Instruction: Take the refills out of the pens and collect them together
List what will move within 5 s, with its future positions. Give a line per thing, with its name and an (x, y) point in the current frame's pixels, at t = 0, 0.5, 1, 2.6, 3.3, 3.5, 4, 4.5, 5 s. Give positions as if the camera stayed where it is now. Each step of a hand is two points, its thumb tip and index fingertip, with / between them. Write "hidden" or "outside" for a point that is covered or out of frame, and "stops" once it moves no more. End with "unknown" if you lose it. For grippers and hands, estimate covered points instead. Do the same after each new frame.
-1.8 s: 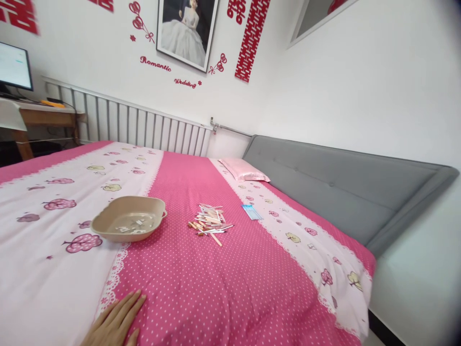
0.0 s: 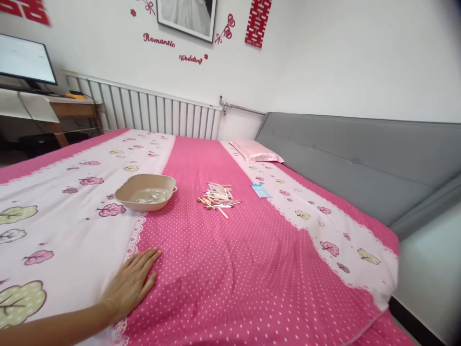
pile of pink pen parts: (218, 198) (218, 198) (218, 198) (221, 201) (226, 206) stops
white pen refill: hidden hidden hidden hidden hidden hidden (228, 217) (230, 215) (242, 221)
left hand: (156, 274)/(161, 253) (182, 237)/(181, 225) (207, 196)/(202, 192) (228, 187)/(224, 188) (228, 193)/(227, 195) (216, 191)/(216, 192) (213, 208)/(213, 208) (226, 221)/(227, 219) (226, 219)/(225, 220)

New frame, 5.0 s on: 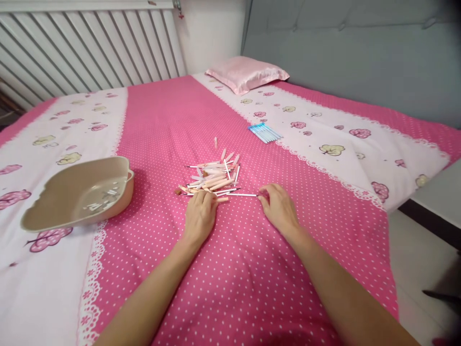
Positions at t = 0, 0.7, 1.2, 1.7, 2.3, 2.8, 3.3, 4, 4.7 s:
white pen refill: (243, 195) (251, 184) (266, 180) (261, 183) (255, 187) (250, 186) (237, 199) (215, 200) (225, 216)
pale pink pen front barrel: (220, 200) (231, 204) (233, 205) (233, 206) (234, 207) (230, 204) (228, 204) (208, 204) (215, 217)
left hand: (218, 200)/(217, 202) (227, 211)/(233, 203) (229, 211)/(235, 204) (230, 212)/(235, 205) (232, 214)/(236, 205) (228, 210)/(231, 202) (224, 210)/(228, 205) (209, 203)/(210, 191) (221, 207)/(222, 204)
right hand: (261, 196)/(259, 193) (259, 195)/(254, 192) (256, 191)/(282, 161) (251, 194)/(276, 162) (249, 196)/(266, 167) (255, 194)/(264, 167) (242, 206)/(236, 185) (238, 213)/(232, 193) (237, 212)/(230, 197)

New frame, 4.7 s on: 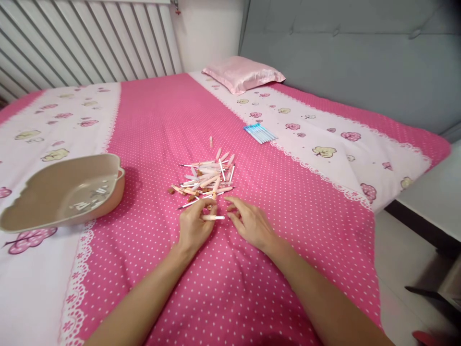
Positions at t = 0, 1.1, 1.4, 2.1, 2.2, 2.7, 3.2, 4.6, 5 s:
white pen refill: (218, 217) (219, 201) (224, 204) (227, 205) (227, 206) (230, 206) hidden hidden hidden
pale pink pen front barrel: (208, 217) (211, 205) (216, 207) (219, 208) (219, 207) (221, 208) (223, 210) stops
peach pen rear barrel: hidden (244, 195) (246, 195) (243, 198) (243, 199) (244, 205) (241, 209) (239, 210) (236, 211)
left hand: (214, 208)/(215, 204) (217, 206)/(219, 201) (218, 207)/(221, 206) (221, 208)/(224, 207) (222, 209)/(225, 207) (222, 211)/(225, 207) (224, 213)/(228, 210) stops
right hand: (231, 213)/(224, 198) (239, 194)/(238, 199) (237, 198)/(238, 197) (234, 202)/(235, 199) (233, 204)/(235, 200) (234, 208)/(235, 202) (234, 214)/(232, 209) (232, 213)/(228, 210) (231, 210)/(229, 215)

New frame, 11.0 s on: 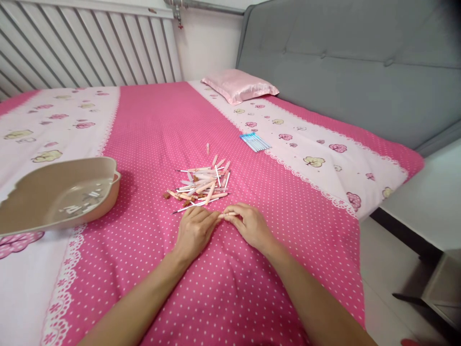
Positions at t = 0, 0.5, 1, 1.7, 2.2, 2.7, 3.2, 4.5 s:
pale pink pen front barrel: (220, 216) (217, 210) (223, 223) (228, 230) (229, 242) (230, 249) stops
peach pen rear barrel: (230, 214) (226, 198) (232, 195) (231, 197) (218, 210) (211, 219) stops
left hand: (219, 220)/(222, 216) (216, 217)/(217, 211) (217, 221)/(220, 215) (188, 204)/(194, 197) (187, 200)/(193, 198) (197, 201)/(194, 199) (201, 204)/(198, 202) (204, 205)/(201, 205)
right hand: (225, 216)/(223, 217) (226, 212)/(224, 207) (227, 209)/(223, 212) (227, 207)/(231, 214) (219, 221)/(223, 227) (216, 233)/(220, 237) stops

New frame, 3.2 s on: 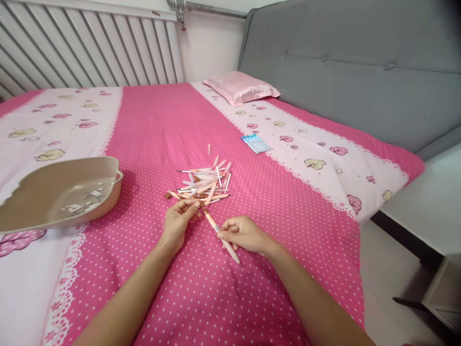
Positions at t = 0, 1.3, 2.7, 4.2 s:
pale pink pen front barrel: (230, 250) (230, 250) (221, 229) (270, 196)
peach pen rear barrel: (211, 221) (212, 220) (206, 208) (260, 167)
small brown pen topper: (200, 205) (204, 206) hidden (256, 153)
left hand: (202, 204)/(200, 203) (206, 206)/(202, 206) (210, 208)/(210, 211) (219, 216)/(217, 214)
right hand: (216, 235)/(221, 239) (216, 233)/(221, 239) (217, 230)/(217, 227) (266, 188)/(267, 188)

